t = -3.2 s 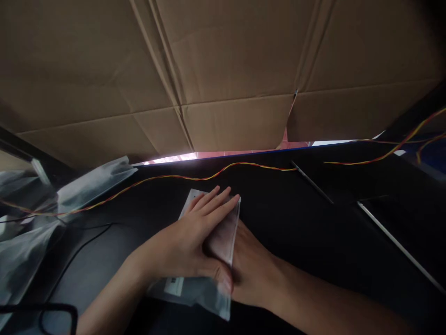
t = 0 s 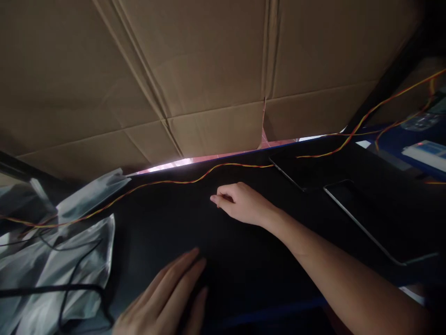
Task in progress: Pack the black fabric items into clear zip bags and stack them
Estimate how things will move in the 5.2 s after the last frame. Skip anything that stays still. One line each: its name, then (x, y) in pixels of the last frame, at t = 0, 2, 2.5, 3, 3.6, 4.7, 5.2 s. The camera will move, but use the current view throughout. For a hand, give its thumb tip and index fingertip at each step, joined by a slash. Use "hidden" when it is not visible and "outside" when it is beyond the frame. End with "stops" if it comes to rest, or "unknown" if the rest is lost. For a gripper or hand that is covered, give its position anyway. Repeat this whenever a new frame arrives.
clear zip bag with barcode label: (73, 274) hidden hidden (208, 266) (202, 224) (201, 209) (199, 218)
black fabric item: hidden hidden hidden (210, 255) (206, 216) (203, 208) (202, 210)
right hand: (212, 197)/(222, 209) (219, 210)/(222, 183) (220, 211)/(221, 184) (221, 211)/(219, 187) (220, 242)/(213, 230) (212, 227)/(214, 230) (220, 214)/(228, 223)

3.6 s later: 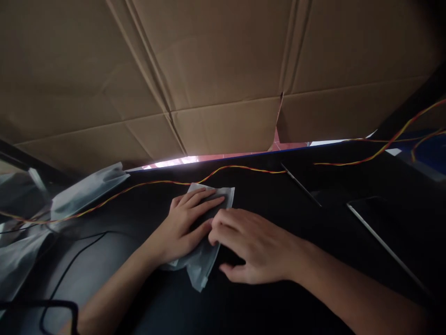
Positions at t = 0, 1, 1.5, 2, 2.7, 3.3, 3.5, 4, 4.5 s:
clear zip bag with barcode label: (201, 237) (201, 221) (198, 231) (214, 256) (216, 270) (118, 276) (110, 274) (75, 263) (75, 263)
black fabric item: (206, 228) (202, 221) (201, 222) (216, 234) (220, 262) (249, 224) (248, 228) (236, 226) (220, 235)
left hand: (215, 220)/(225, 199) (200, 240)/(211, 223) (193, 264)/(187, 285) (215, 273)/(207, 282) (218, 232)/(220, 201) (119, 254)/(140, 231) unknown
right hand: (220, 264)/(212, 249) (212, 250)/(213, 253) (223, 231)/(231, 241) (246, 205)/(244, 205) (220, 243)/(230, 247) (256, 213)/(275, 212) (262, 202)/(293, 211) (234, 214)/(242, 219) (236, 227)/(232, 200)

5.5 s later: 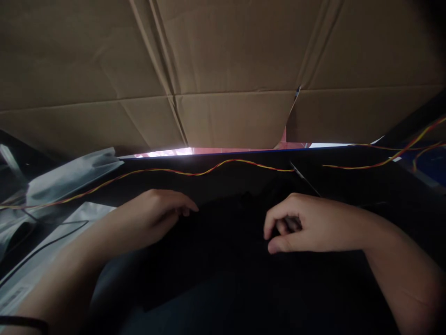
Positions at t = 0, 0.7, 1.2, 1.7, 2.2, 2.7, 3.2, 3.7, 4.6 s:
black fabric item: (220, 247) (214, 238) (219, 245) (223, 255) (222, 257) (223, 257) (224, 260) (223, 256) (236, 266)
left hand: (173, 215)/(197, 214) (180, 183)/(191, 176) (186, 193)/(197, 178) (194, 306)/(205, 284) (210, 247)/(208, 234) (210, 261)/(216, 200) (212, 239)/(213, 186) (182, 191)/(194, 178) (200, 231)/(180, 232)
right hand: (267, 256)/(268, 247) (265, 306)/(242, 277) outside/(233, 291) (240, 246)/(225, 240) (240, 224)/(224, 200) (245, 329)/outside (240, 229)/(227, 201) (253, 192)/(242, 179) (301, 205)/(307, 205)

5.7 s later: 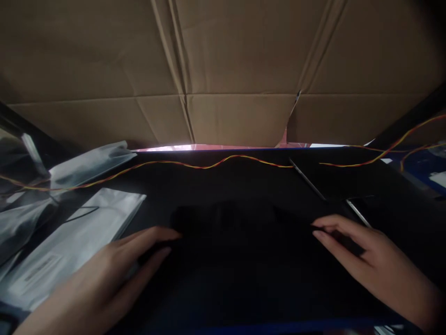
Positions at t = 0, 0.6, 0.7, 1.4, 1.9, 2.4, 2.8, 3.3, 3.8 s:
black fabric item: (240, 237) (254, 238) (254, 238) (240, 238) (249, 241) (261, 241) (266, 239) (267, 238) (249, 234)
left hand: (164, 262)/(174, 241) (218, 251)/(241, 237) (220, 247)/(241, 232) (232, 238)/(237, 213) (231, 236)/(237, 213) (262, 262)/(287, 240) (267, 270)/(281, 235) (264, 254)/(271, 232) (233, 196)/(236, 200)
right hand: (315, 232)/(310, 230) (310, 233)/(314, 221) (311, 232)/(317, 224) (252, 222)/(255, 215) (304, 227)/(305, 220) (320, 220)/(323, 215) (322, 219)/(319, 208) (325, 226)/(320, 219) (293, 215)/(301, 213)

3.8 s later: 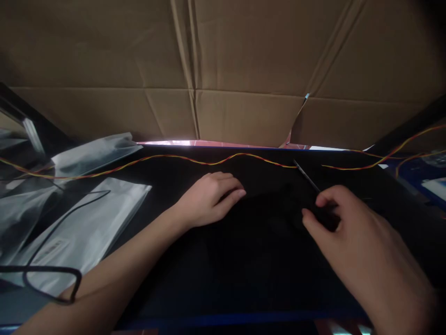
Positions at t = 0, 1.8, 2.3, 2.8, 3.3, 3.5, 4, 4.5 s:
clear zip bag with barcode label: (85, 230) (97, 229) (187, 202) (211, 192) (213, 194) (209, 196) (206, 198) (213, 197)
black fabric item: (258, 228) (252, 234) (259, 174) (245, 205) (242, 209) (241, 207) (247, 199) (245, 206)
left hand: (244, 191)/(245, 196) (136, 225)/(129, 233) (211, 190)/(216, 196) (224, 179)/(218, 180) (225, 184)/(223, 188) (224, 185)/(221, 188) (226, 196)/(228, 195) (232, 198)/(235, 199)
right hand: (301, 211)/(308, 210) (235, 265)/(230, 235) (263, 166)/(259, 152) (235, 221)/(227, 217) (228, 232)/(229, 241) (232, 230)/(223, 231) (245, 201)/(248, 197) (239, 206)/(231, 199)

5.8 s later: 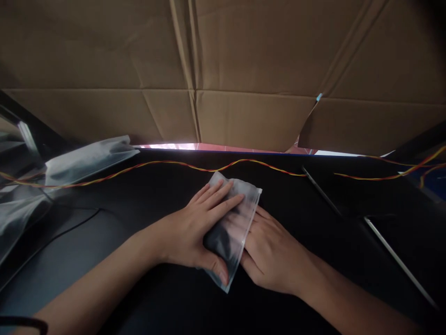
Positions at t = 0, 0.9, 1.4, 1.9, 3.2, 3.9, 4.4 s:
clear zip bag with barcode label: (223, 233) (227, 252) (231, 247) (240, 251) (190, 258) (186, 243) hidden
black fabric item: (224, 237) (229, 253) (229, 238) (236, 239) (191, 254) (188, 236) hidden
left hand: (226, 285)/(245, 196) (248, 318)/(260, 208) (242, 254)/(242, 196) (226, 204)/(235, 185) (212, 181)/(207, 190) (185, 291)/(206, 246) unknown
right hand: (230, 245)/(210, 224) (206, 264)/(195, 235) (247, 242)/(233, 228) (252, 213)/(251, 210) outside/(235, 332) (239, 215)/(250, 233) (260, 192)/(274, 210)

